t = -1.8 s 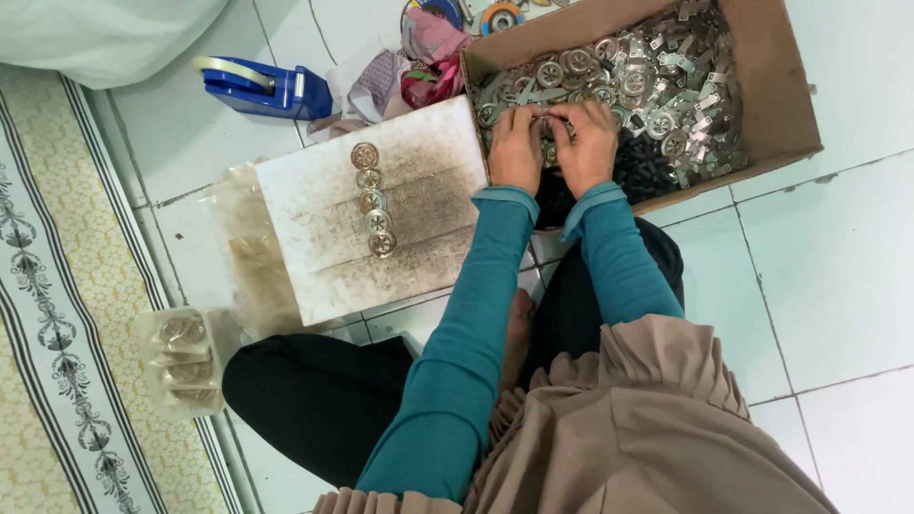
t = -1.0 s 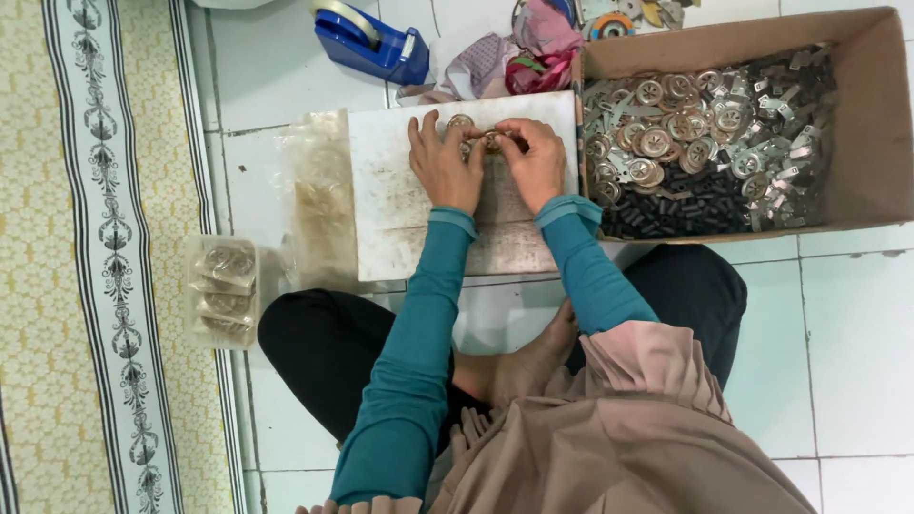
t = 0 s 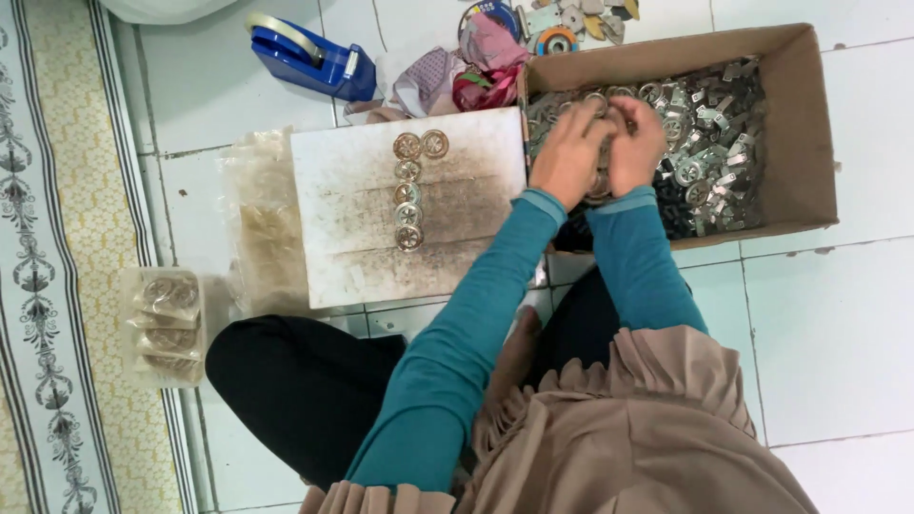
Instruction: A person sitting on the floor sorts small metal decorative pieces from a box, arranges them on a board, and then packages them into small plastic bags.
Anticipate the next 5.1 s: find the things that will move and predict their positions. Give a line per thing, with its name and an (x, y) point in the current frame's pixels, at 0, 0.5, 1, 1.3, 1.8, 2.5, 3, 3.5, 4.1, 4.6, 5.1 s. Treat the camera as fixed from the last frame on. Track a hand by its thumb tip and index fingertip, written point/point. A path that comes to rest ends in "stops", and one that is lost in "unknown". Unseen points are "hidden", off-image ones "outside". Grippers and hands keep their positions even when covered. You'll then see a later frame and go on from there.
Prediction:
stack of round metal ornaments: hidden hidden (603, 139) (610, 133) (621, 136) (590, 155) (596, 146) (529, 142) (435, 170) stops
left hand: (589, 151)/(610, 125) (571, 178)/(569, 142) (591, 140)/(588, 119) (583, 129)/(583, 112) (598, 137)/(596, 106) (572, 179)/(581, 159) (587, 150)/(588, 129) (520, 149)/(513, 127) (432, 187)/(420, 168) (462, 174)/(452, 148) (570, 185)/(569, 154)
right hand: (615, 114)/(611, 102) (580, 164)/(593, 142) (614, 135)/(621, 117) (624, 130)/(631, 121) (630, 127)/(627, 121) (596, 137)/(604, 124) (608, 144)/(608, 130) (540, 162)/(537, 148) (441, 171)/(437, 160) (473, 146)/(470, 132) (611, 148)/(619, 138)

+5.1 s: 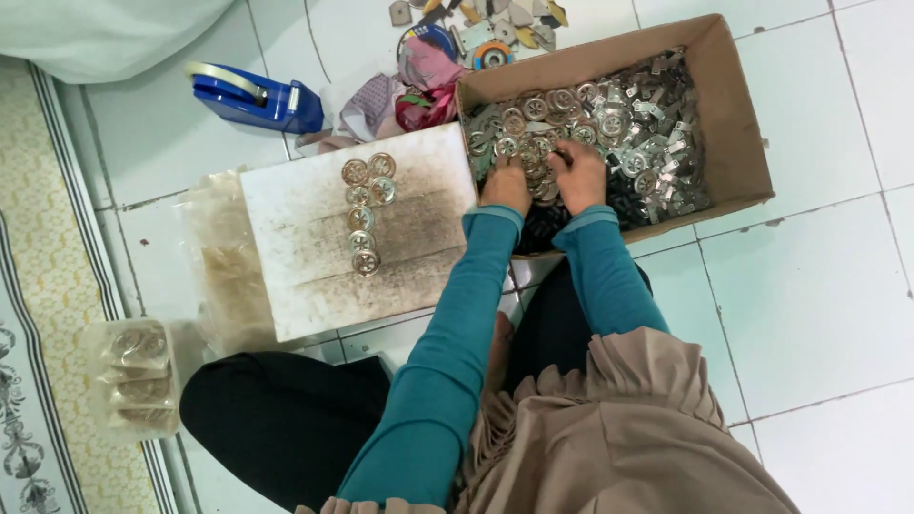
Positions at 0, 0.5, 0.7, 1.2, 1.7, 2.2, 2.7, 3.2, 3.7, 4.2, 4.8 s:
stack of round metal ornaments: hidden (527, 165) (532, 163) (468, 183) (381, 214) stops
stack of round metal ornaments: hidden hidden hidden hidden hidden hidden hidden (528, 173) (532, 168) (531, 158) (386, 240)
left hand: (521, 189)/(517, 160) (519, 186)/(509, 163) (525, 173)/(524, 163) (460, 196)/(450, 182) (375, 232)/(358, 223) (392, 216)/(378, 203) (522, 182)/(523, 161) (512, 175)/(511, 166) (515, 167)/(519, 164) (519, 169)/(521, 152) (376, 256)/(363, 250)
right hand: (554, 150)/(561, 139) (534, 172)/(531, 152) (533, 170)/(534, 153) (469, 192)/(475, 170) (388, 219)/(387, 198) (406, 199)/(406, 176) (548, 164)/(554, 151) (526, 183)/(527, 161) (533, 165)/(535, 153) (530, 165)/(536, 147) (378, 246)/(374, 233)

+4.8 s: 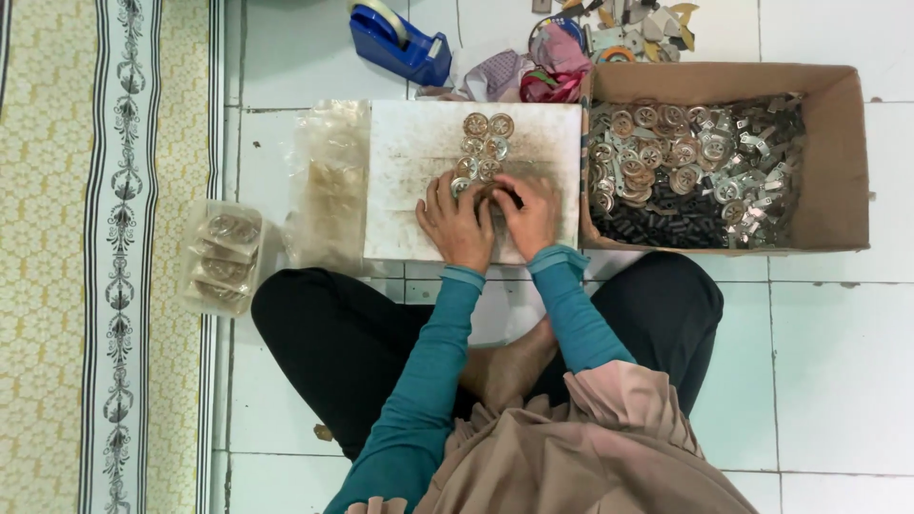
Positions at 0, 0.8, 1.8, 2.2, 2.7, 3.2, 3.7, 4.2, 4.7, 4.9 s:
left hand: (484, 198)/(477, 188) (556, 172)/(560, 142) (615, 191)/(628, 167) (633, 172)/(640, 150) (631, 171)/(638, 156) (636, 175)/(645, 164) (632, 164)/(636, 152) (642, 173)/(638, 162) stops
right hand: (491, 188)/(493, 175) (569, 154)/(568, 142) (653, 169)/(656, 161) (656, 164)/(659, 154) (655, 161)/(662, 151) (661, 157)/(674, 141) (649, 157)/(659, 145) (656, 154)/(662, 145) stops

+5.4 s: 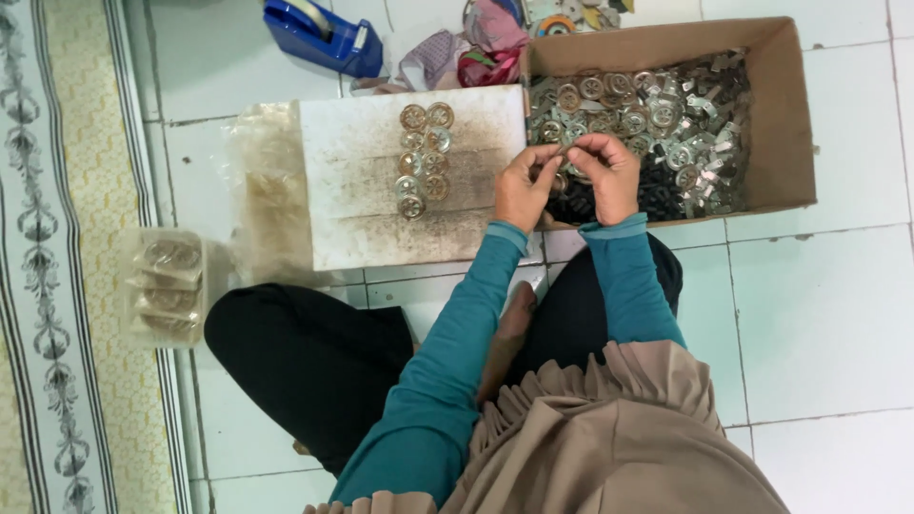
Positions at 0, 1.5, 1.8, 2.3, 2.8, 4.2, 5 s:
stack of round metal ornaments: (566, 153) hidden (430, 218) (430, 218) (430, 218) (430, 218) (438, 194)
small clear plastic bag: hidden hidden (269, 195) (291, 204) (249, 228) (312, 317) (329, 271)
left hand: (559, 160)/(559, 148) (294, 226)/(297, 215) (247, 205)/(246, 194) (266, 198)/(260, 185) (218, 216)/(207, 200) (315, 312)/(314, 280) (314, 268)/(331, 252)
right hand: (568, 149)/(577, 138) (345, 218)/(344, 214) (274, 210)/(266, 206) (293, 194)/(296, 188) (256, 216)/(244, 196) (421, 220)/(419, 205) (431, 204)/(434, 179)

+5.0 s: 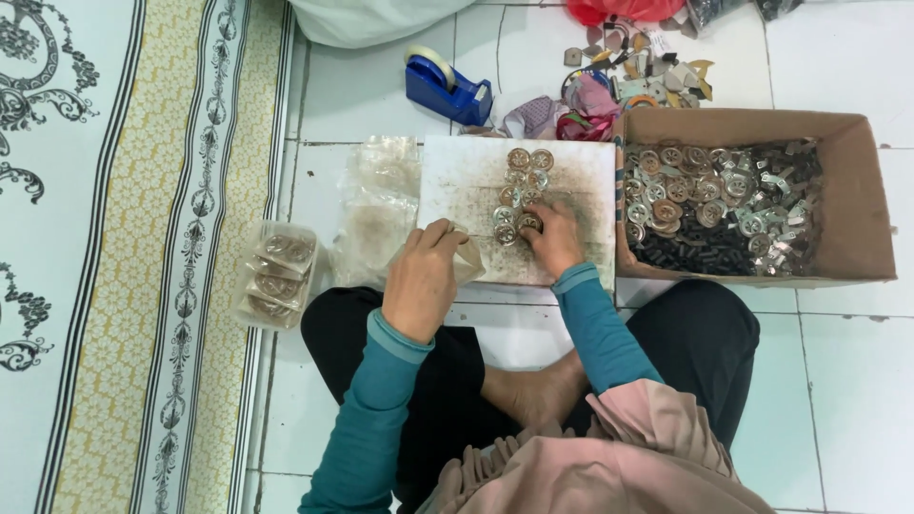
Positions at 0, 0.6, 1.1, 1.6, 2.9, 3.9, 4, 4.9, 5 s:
stack of round metal ornaments: (504, 216) hidden hidden hidden (516, 240) hidden hidden hidden hidden
small clear plastic bag: (457, 257) (492, 252) (480, 237) (486, 184) (487, 207) (462, 189) (467, 178) (476, 196) (479, 186)
left hand: (446, 252)/(462, 241) (476, 234)/(496, 219) (472, 218)/(494, 196) (449, 187)/(472, 133) (458, 197)/(479, 160) (439, 169)/(455, 129) (440, 163)/(453, 118) (449, 180)/(461, 147) (454, 171)/(469, 134)
right hand: (522, 230)/(527, 209) (501, 224)/(524, 187) (490, 232)/(473, 189) (506, 226)/(516, 203) (513, 241)/(514, 229) (528, 139)/(523, 126) (552, 139)/(550, 128) (529, 206)/(540, 188) (529, 207)/(542, 188)

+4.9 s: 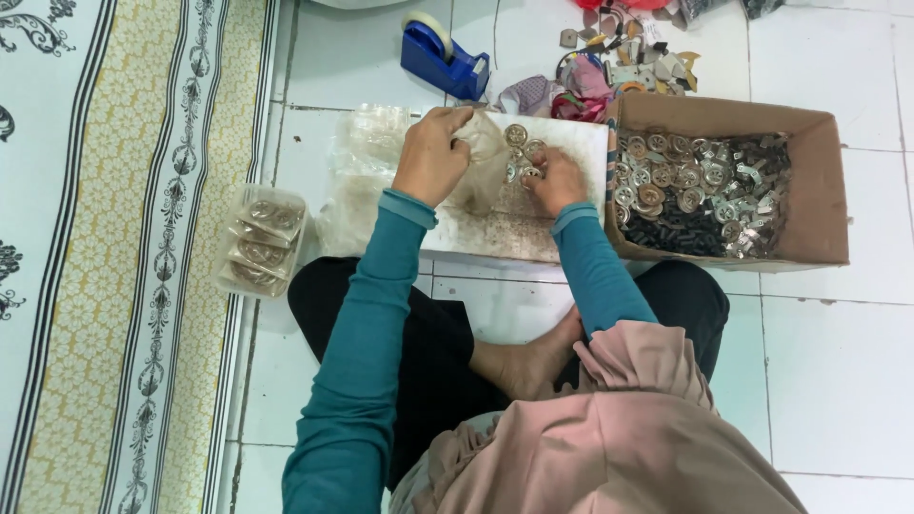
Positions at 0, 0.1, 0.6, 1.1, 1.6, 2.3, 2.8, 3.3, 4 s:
stack of round metal ornaments: (510, 173) (510, 173) (510, 173) (510, 173) (510, 173) (510, 173) (510, 173) (510, 173) (514, 154)
small clear plastic bag: (481, 160) (487, 149) (479, 163) (479, 144) (482, 126) (481, 144) (494, 150) (471, 170) (474, 127)
left hand: (456, 142)/(469, 109) (465, 131)/(480, 94) (457, 136)/(474, 104) (466, 111)/(482, 77) (460, 108)/(476, 64) (458, 124)/(476, 92) (473, 128)/(496, 98) (458, 129)/(468, 100) (452, 110)/(463, 72)
right hand: (523, 179)/(535, 162) (523, 180)/(537, 162) (525, 174)/(534, 159) (493, 110)/(498, 83) (548, 140)/(557, 128) (521, 143)/(528, 126) (518, 134)/(529, 128) (486, 115)/(497, 89) (503, 167)/(516, 141)

